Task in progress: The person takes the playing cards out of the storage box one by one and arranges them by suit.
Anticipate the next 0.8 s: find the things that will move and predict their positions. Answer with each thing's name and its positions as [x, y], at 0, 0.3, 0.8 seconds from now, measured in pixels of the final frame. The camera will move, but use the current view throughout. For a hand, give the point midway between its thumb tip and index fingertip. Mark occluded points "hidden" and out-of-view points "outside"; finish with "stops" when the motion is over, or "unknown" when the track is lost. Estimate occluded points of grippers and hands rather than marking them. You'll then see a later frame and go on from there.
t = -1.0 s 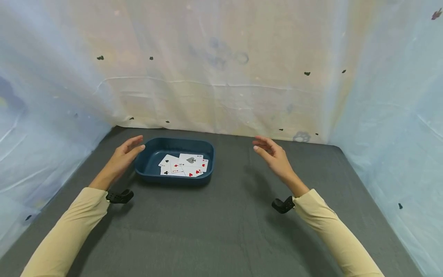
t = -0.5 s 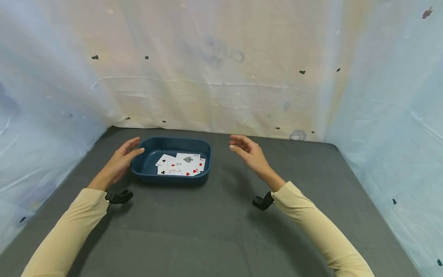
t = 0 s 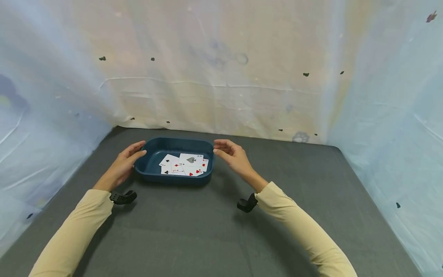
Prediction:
right hand: [212, 147] [203, 147] [195, 147]

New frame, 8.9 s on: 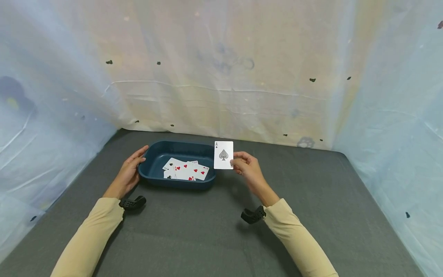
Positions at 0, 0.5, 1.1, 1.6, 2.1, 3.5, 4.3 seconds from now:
ace of spades card: [224, 155] [237, 164] [238, 170] [238, 174] [238, 176] [236, 180] [236, 180]
right hand: [228, 160] [241, 169] [243, 175] [242, 179] [243, 181] [231, 166] [204, 160]

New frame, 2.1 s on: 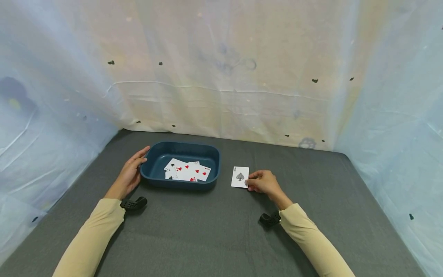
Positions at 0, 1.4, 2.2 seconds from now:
right hand: [245, 181] [233, 167] [206, 161]

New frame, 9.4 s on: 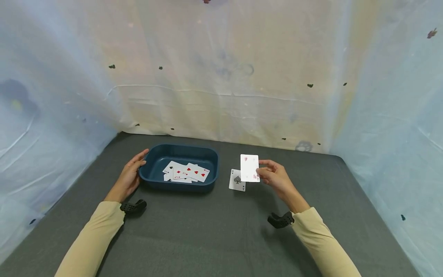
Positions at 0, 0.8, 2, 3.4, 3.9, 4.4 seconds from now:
four of hearts card: [250, 168] [262, 177] [260, 184] stops
right hand: [254, 167] [266, 177] [266, 182] [236, 160] [216, 156] [199, 157]

